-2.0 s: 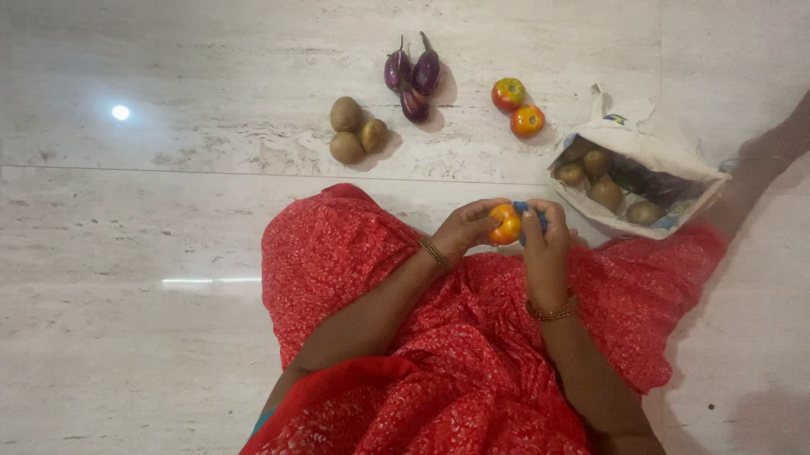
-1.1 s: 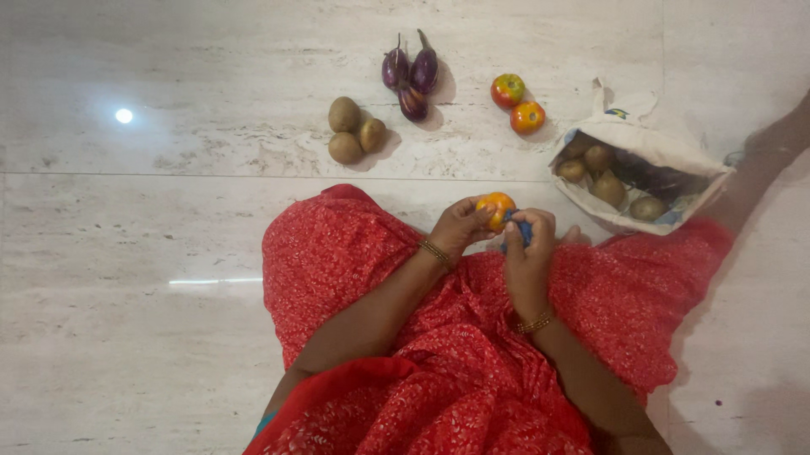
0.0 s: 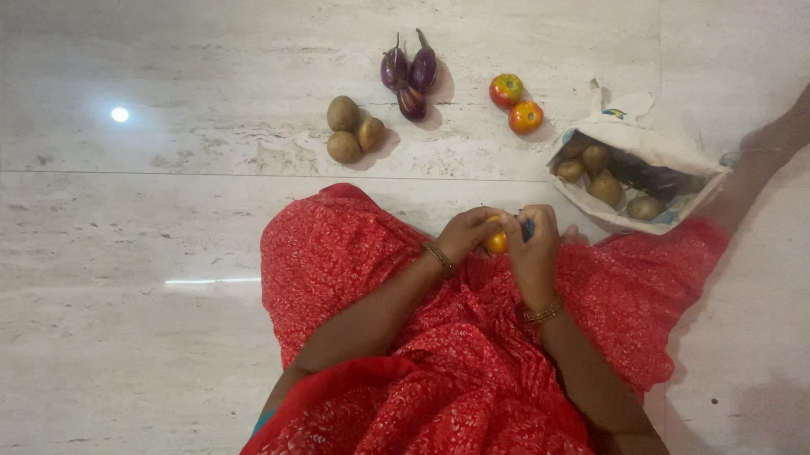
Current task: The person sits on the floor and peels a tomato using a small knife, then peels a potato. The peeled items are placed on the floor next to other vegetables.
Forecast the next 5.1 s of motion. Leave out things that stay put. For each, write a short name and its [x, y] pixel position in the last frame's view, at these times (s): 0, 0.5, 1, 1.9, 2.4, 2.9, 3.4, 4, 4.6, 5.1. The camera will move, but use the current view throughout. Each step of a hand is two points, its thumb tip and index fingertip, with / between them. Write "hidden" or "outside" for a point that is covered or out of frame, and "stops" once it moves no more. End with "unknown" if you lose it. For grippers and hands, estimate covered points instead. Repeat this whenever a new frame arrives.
orange-red tomato: [497, 235] [500, 234] [487, 230] [487, 230] [496, 226] [487, 218] [482, 212] [484, 220] [479, 218] [473, 211]
small blue cloth: [525, 227] [529, 218] [502, 223] [503, 219] [514, 214] [502, 221] [500, 220] [496, 219] [499, 220] [481, 222]
left hand: [499, 220]/[504, 219] [494, 217]/[504, 221] [482, 210]/[493, 218] [482, 209]/[493, 217] [490, 216]/[500, 214] [481, 206]/[492, 206] [477, 206]/[486, 205] [481, 213]/[485, 208] [476, 220]/[482, 209] [471, 214]/[475, 206]
right hand: [506, 215]/[521, 224] [522, 209]/[521, 202] [501, 236]/[490, 213] [506, 231]/[507, 211] [521, 218]/[517, 198] [510, 225]/[501, 205] [497, 224]/[493, 207] [504, 222]/[497, 204] [495, 231]/[492, 213] [483, 236]/[481, 219]

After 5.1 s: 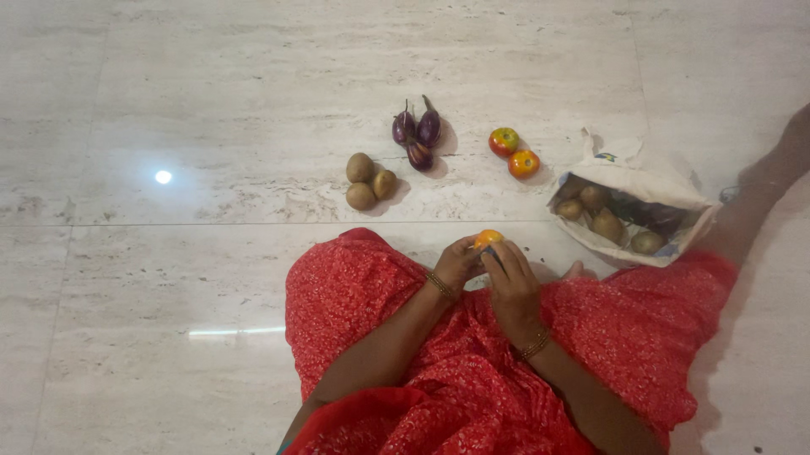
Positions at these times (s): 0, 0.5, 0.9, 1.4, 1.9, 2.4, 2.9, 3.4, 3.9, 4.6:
orange-red tomato: [487, 243] [490, 259] [486, 263] [472, 258] [462, 252] [466, 256] [475, 265] [467, 265] stops
small blue cloth: [491, 252] [499, 252] [495, 256] [486, 257] [473, 264] [486, 256] [489, 255] [480, 261] stops
left hand: [485, 245]/[489, 238] [490, 259]/[495, 239] [480, 265]/[486, 251] [474, 262]/[480, 251] [462, 251]/[470, 252] [463, 254]/[466, 245] [475, 268]/[474, 246] [469, 268]/[470, 246] [457, 250]/[465, 255] [459, 253]/[465, 246]
right hand: [494, 264]/[490, 248] [511, 256]/[502, 239] [505, 257]/[493, 244] [489, 271]/[487, 251] [482, 269]/[478, 250] [498, 258]/[494, 242] [498, 253]/[494, 240] [481, 265]/[483, 248] [481, 267]/[478, 249] [492, 262]/[488, 249]

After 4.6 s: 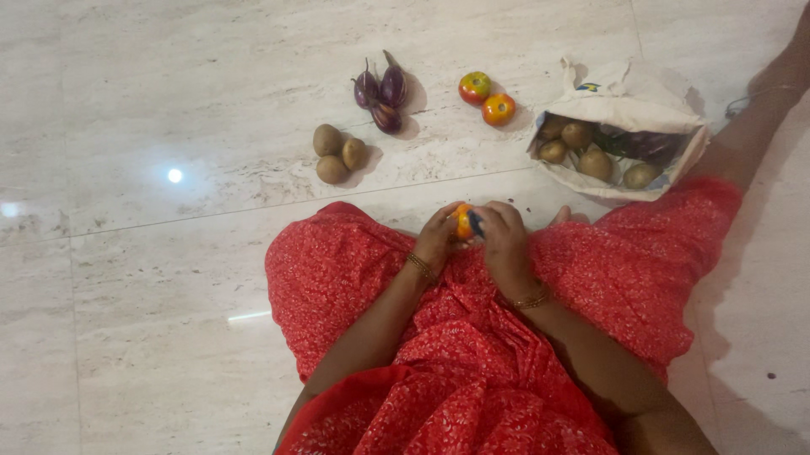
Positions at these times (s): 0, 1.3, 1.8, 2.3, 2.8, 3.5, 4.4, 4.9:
orange-red tomato: [463, 221] [464, 227] [466, 232] [469, 232] [471, 233] [468, 234] [480, 230] [466, 226]
small blue cloth: [476, 222] [471, 230] [475, 226] [487, 225] [479, 222] [478, 224] [500, 221] [473, 225]
left hand: [456, 216]/[463, 207] [457, 214]/[470, 214] [460, 217]/[472, 219] [459, 217]/[472, 219] [462, 220]/[472, 220] [457, 218]/[470, 219] [481, 240]/[480, 212] [460, 214]/[477, 210]
right hand: [485, 220]/[479, 207] [473, 234]/[465, 219] [480, 229]/[473, 215] [488, 221]/[481, 209] [483, 223]/[478, 210] [484, 226]/[477, 212] [501, 217]/[496, 202] [482, 224]/[478, 212]

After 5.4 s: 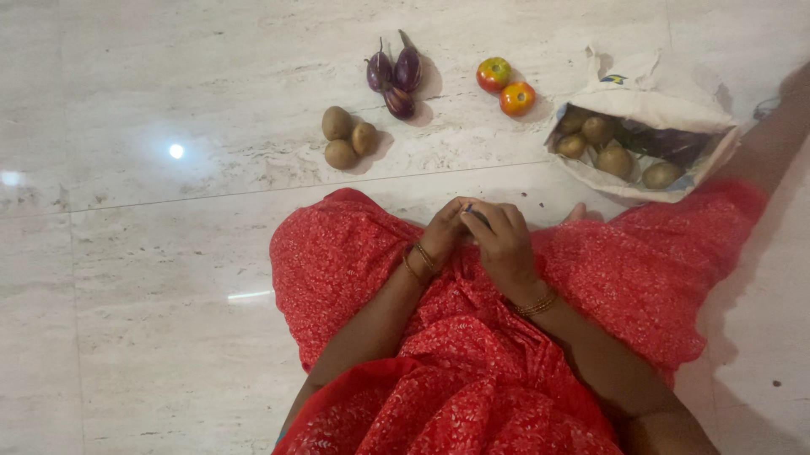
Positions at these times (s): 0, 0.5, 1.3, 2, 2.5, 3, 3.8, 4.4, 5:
orange-red tomato: [475, 213] [478, 209] [484, 220] [488, 218] [480, 208] [499, 205] [497, 212] [487, 210] [486, 204]
small blue cloth: [478, 217] [491, 213] [491, 214] [497, 209] [472, 227] [483, 232] [502, 222] [493, 221] [481, 221]
left hand: [472, 206]/[482, 206] [460, 198]/[475, 199] [475, 207]/[483, 209] [479, 203]/[486, 206] [470, 203]/[477, 203] [494, 198]/[502, 202] [490, 197]/[501, 203] [484, 205]/[492, 205] [468, 196]/[479, 199]
right hand: [474, 223]/[468, 211] [496, 220]/[489, 203] [494, 211]/[495, 201] [496, 209]/[499, 199] [474, 229]/[470, 214] [485, 232]/[483, 219] [498, 222]/[503, 211] [498, 223]/[497, 210] [490, 234]/[486, 218]

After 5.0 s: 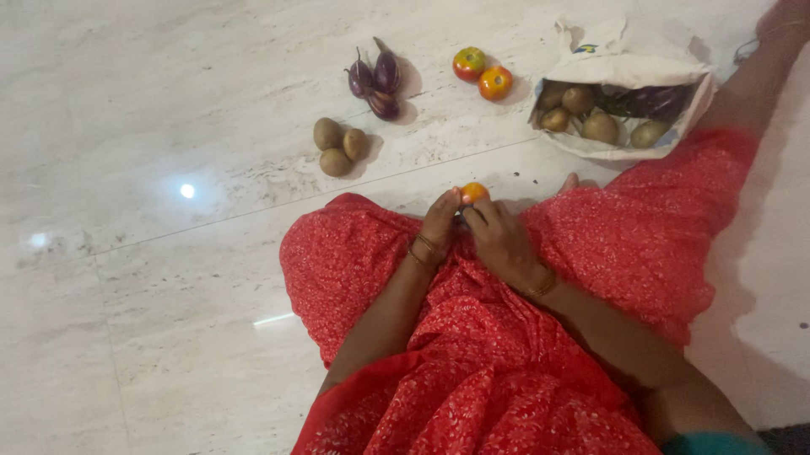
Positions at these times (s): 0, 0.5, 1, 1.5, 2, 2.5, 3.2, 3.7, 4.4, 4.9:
orange-red tomato: [475, 196] [474, 208] [488, 217] [488, 215] [476, 202] [481, 211] [474, 206] [481, 209] [478, 209] [487, 218]
small blue cloth: [464, 212] [488, 202] [501, 202] [498, 198] stops
left hand: [455, 190]/[468, 192] [469, 199]/[479, 197] [479, 209]/[488, 203] [477, 208]/[487, 201] [463, 197]/[477, 193] [476, 202]/[485, 196] [464, 194]/[478, 190] [461, 193]/[486, 202] [464, 199]/[481, 199] [473, 203]/[489, 205]
right hand: [475, 225]/[470, 210] [494, 206]/[490, 188] [500, 191]/[500, 193] [507, 198]/[500, 191] [495, 219]/[492, 194] [499, 209]/[496, 193] [495, 219]/[490, 194] [506, 204]/[500, 191] [490, 208]/[492, 200] [505, 201]/[501, 196]

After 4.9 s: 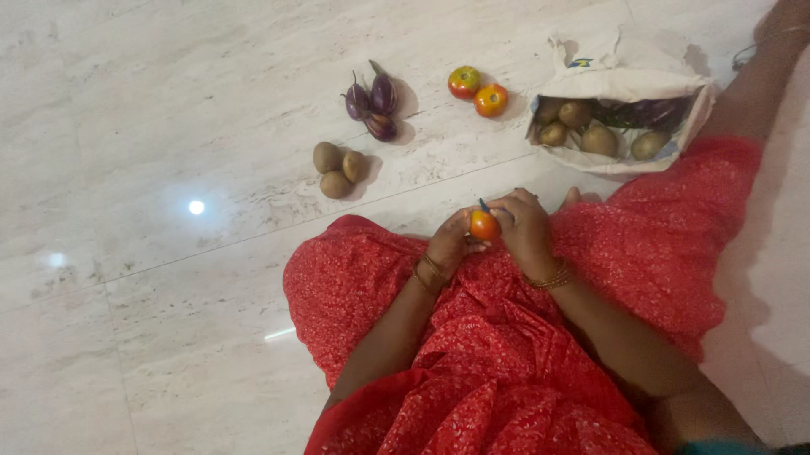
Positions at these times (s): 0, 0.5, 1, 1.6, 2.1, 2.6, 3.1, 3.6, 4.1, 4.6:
orange-red tomato: [483, 225] [478, 225] [468, 218] [475, 219] [472, 209] [475, 218] [481, 217] [476, 215] stops
small blue cloth: [486, 207] [480, 202] [470, 211] [476, 209] [472, 219] [473, 208] [490, 205] [486, 211] stops
left hand: [467, 211]/[485, 212] [471, 213]/[484, 212] [462, 205]/[477, 208] [460, 203]/[478, 208] [452, 200]/[480, 206] [464, 203]/[480, 213] [471, 209]/[479, 207] [466, 206]/[480, 200] [466, 205]/[477, 195] [465, 209]/[480, 203]
right hand: [496, 208]/[491, 203] [487, 211]/[483, 206] [470, 221]/[471, 219] [481, 211]/[477, 204] [477, 235]/[473, 226] [476, 219]/[477, 211] [491, 203]/[490, 198] [486, 213]/[485, 206] [479, 222]/[480, 216] [480, 220]/[481, 212]

